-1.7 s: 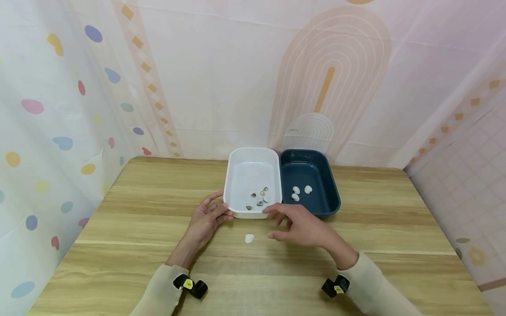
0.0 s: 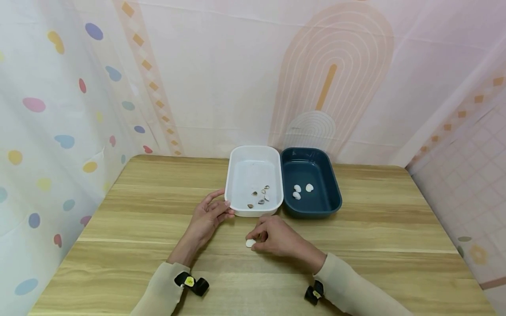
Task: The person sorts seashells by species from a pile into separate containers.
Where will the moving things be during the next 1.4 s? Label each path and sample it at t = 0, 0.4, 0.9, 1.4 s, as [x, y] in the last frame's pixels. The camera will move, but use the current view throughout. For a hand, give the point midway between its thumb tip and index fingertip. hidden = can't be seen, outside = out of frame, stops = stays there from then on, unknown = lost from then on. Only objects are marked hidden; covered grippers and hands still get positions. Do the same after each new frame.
white seashell: [251, 243] [250, 244] [258, 237] [272, 221]
right hand: [238, 242] [238, 244] [246, 238] [259, 223]

